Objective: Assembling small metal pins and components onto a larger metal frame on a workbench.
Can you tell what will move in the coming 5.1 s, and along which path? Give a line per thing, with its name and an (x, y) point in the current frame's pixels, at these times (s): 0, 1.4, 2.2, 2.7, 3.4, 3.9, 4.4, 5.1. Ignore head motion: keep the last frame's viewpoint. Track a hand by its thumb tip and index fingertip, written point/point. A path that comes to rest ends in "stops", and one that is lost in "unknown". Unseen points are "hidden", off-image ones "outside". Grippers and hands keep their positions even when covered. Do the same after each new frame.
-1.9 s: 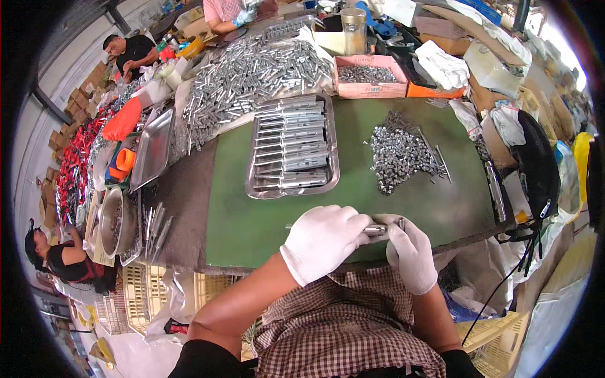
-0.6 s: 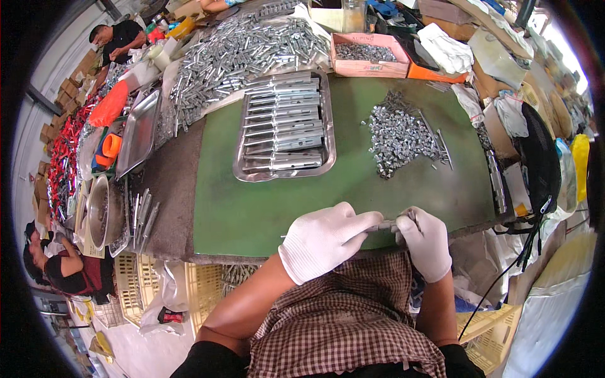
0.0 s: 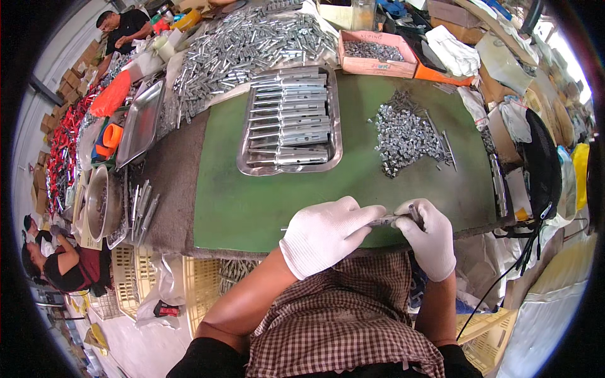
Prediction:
small metal driver tool: (415, 215) (407, 212) (375, 119) (393, 176) (445, 200) (435, 206) (429, 211) (416, 227)
bunch of small silver screws: (397, 145) (397, 145) (398, 141) (409, 169) (419, 179) stops
left hand: (362, 227)/(377, 213) (373, 221)/(378, 212) (378, 220)/(383, 212) (376, 219)/(379, 213) (385, 234)/(388, 225) (387, 232)/(390, 224) (388, 232)/(389, 225) (388, 233)/(393, 222)
right hand: (400, 221)/(401, 215) (399, 214)/(401, 208) (371, 122)/(375, 122) (389, 179)/(396, 173) (436, 197)/(439, 194) (428, 207)/(432, 201) (425, 211)/(427, 206) (411, 228)/(415, 222)

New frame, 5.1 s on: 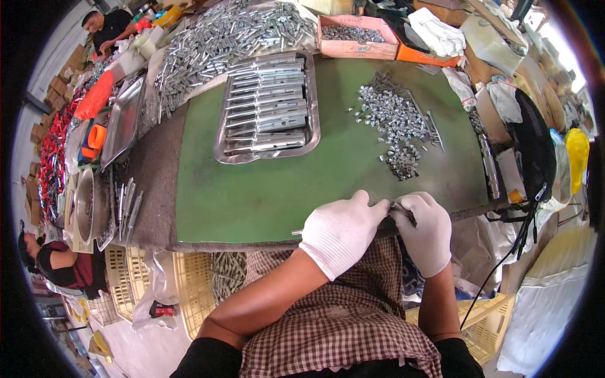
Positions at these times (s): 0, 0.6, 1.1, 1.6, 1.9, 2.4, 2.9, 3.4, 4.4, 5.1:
long silver metal tube assembly: (346, 219) (345, 217) (343, 218) (336, 220) (250, 257) hidden hidden hidden hidden hidden
long silver metal tube assembly: hidden hidden hidden hidden hidden (272, 145) (272, 144) (265, 156) (343, 209) (335, 218)
small metal driver tool: (404, 211) (403, 208) (429, 200) (438, 196) (431, 201) (411, 183) (403, 193) (392, 195) (394, 204) (428, 182)
left hand: (374, 218)/(378, 206) (368, 222)/(382, 201) (367, 221)/(377, 204) (360, 219)/(360, 205) (263, 255)/(255, 244) (221, 288)/(215, 279) (296, 146)/(294, 135) (280, 163)/(283, 148) (340, 215)/(357, 202) (355, 219)/(364, 208)
right hand: (398, 212)/(402, 206) (401, 213)/(403, 200) (450, 176)/(424, 210) (457, 180)/(432, 207) (441, 173)/(428, 188) (404, 182)/(395, 184) (395, 188)/(384, 187) (382, 194)/(375, 189) (380, 205)/(379, 204) (418, 179)/(421, 166)

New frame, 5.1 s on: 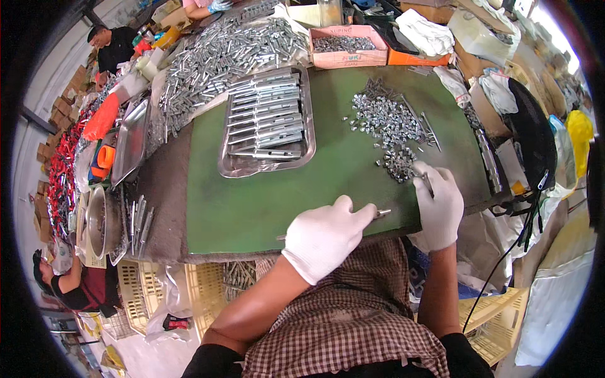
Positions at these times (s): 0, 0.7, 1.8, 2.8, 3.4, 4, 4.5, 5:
long silver metal tube assembly: (337, 225) (342, 223) (344, 223) (344, 226) (350, 226) (370, 217) (271, 258) hidden
small metal driver tool: (426, 183) (398, 214) (403, 212) (429, 192) (424, 204) (435, 192) (432, 192) (411, 191)
left hand: (356, 224)/(365, 213) (364, 219)/(369, 209) (368, 222)/(371, 210) (362, 229)/(378, 205) (372, 218)/(371, 209) (387, 209)/(380, 204) (292, 257)/(283, 242) (274, 171)/(275, 157)
right hand: (416, 181)/(418, 168) (388, 215)/(390, 209) (393, 213)/(394, 206) (447, 173)/(425, 202) (442, 183)/(411, 211) (448, 176)/(422, 199) (449, 174)/(429, 196) (402, 189)/(389, 190)

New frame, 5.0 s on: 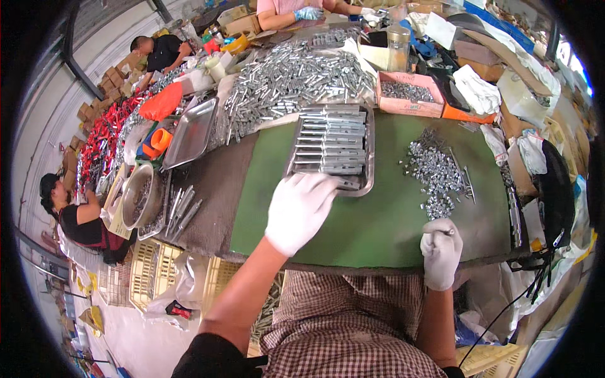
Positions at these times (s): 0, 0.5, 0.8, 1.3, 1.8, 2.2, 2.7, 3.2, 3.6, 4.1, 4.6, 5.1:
long silver metal tube assembly: hidden (334, 111) (332, 113) (382, 242) (379, 251) (382, 249) (372, 259) (378, 258) stops
small metal driver tool: (444, 234) (441, 239) (435, 238) (421, 245) (425, 250) (433, 250) (462, 230) (455, 205) (434, 255) (461, 223) (455, 231) (456, 230)
left hand: (331, 195)/(335, 184) (344, 125)/(342, 115) (338, 118)/(342, 106) (380, 256)/(387, 232) (379, 259)/(392, 238) (382, 254)/(399, 244) (387, 261)/(397, 251) (397, 260)/(404, 248) (395, 261)/(405, 246) (397, 260)/(403, 250) stops
right hand: (437, 231)/(426, 231) (431, 240)/(419, 227) (433, 236)/(421, 222) (413, 240)/(401, 239) (411, 252)/(408, 253) (416, 254)/(418, 244) (452, 228)/(451, 222) (444, 207)/(446, 203) (418, 254)/(422, 248) (452, 223)/(455, 221) (447, 231)/(451, 226) (448, 230)/(449, 225)

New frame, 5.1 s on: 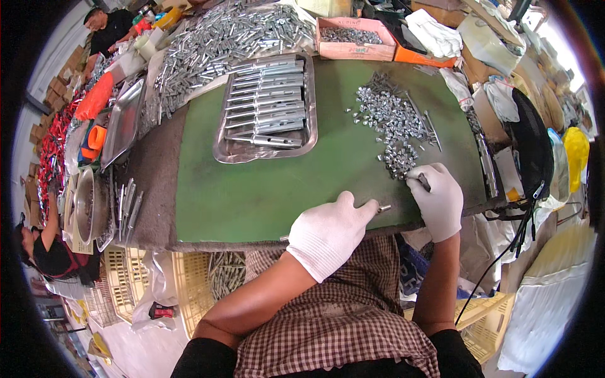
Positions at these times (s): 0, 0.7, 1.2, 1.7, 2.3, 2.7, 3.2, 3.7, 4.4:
long silver metal tube assembly: hidden hidden hidden hidden hidden hidden hidden (266, 117) (333, 206)
small metal driver tool: (423, 181) (399, 211) (402, 211) (428, 190) (423, 198) (411, 199) (381, 206) (382, 201) (384, 201)
left hand: (360, 221)/(365, 209) (360, 223)/(365, 206) (360, 225)/(372, 203) (355, 220)/(370, 201) (360, 217)/(361, 196) (206, 284)/(202, 274) (286, 126)/(283, 113) (282, 128)/(283, 115) (335, 216)/(340, 195)
right hand: (414, 182)/(415, 176) (386, 213)/(388, 207) (388, 215)/(396, 212) (447, 170)/(424, 201) (446, 182)/(414, 205) (396, 196)/(382, 185) (379, 203)/(369, 192) (372, 200)/(363, 190) (374, 202)/(365, 195)

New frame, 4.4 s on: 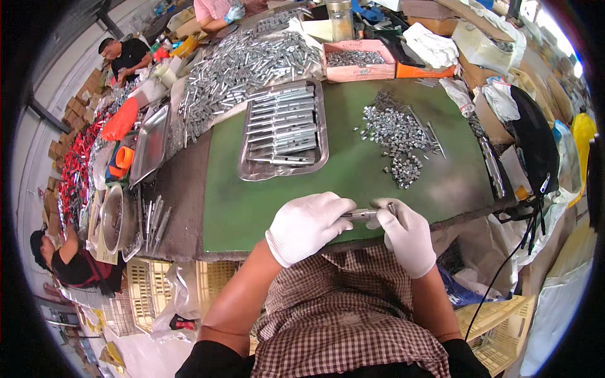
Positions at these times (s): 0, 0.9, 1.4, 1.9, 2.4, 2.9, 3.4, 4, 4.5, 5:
long silver metal tube assembly: (345, 216) (356, 223) (353, 230) (356, 229) (354, 229) (352, 228) (356, 228) (354, 229) (353, 226) (361, 229)
small metal driver tool: (392, 210) (409, 208) (435, 169) (422, 158) (408, 217) (413, 212) (430, 187) (408, 215) (429, 190) (434, 198)
left hand: (347, 226)/(351, 206) (356, 226)/(369, 214) (371, 231)/(379, 217) (373, 228)/(380, 215) (373, 227)/(379, 214) (374, 226)/(378, 214) (376, 225)/(380, 217) (375, 229)/(383, 212) (372, 226)/(384, 210) (383, 222)/(379, 222)
right hand: (382, 210)/(375, 206) (395, 210)/(395, 213) (429, 170)/(426, 165) (421, 162)/(419, 154) (401, 217)/(403, 211) (403, 210)/(405, 202) (421, 192)/(423, 186) (398, 220)/(404, 215) (449, 172)/(423, 197) (451, 179)/(427, 208)

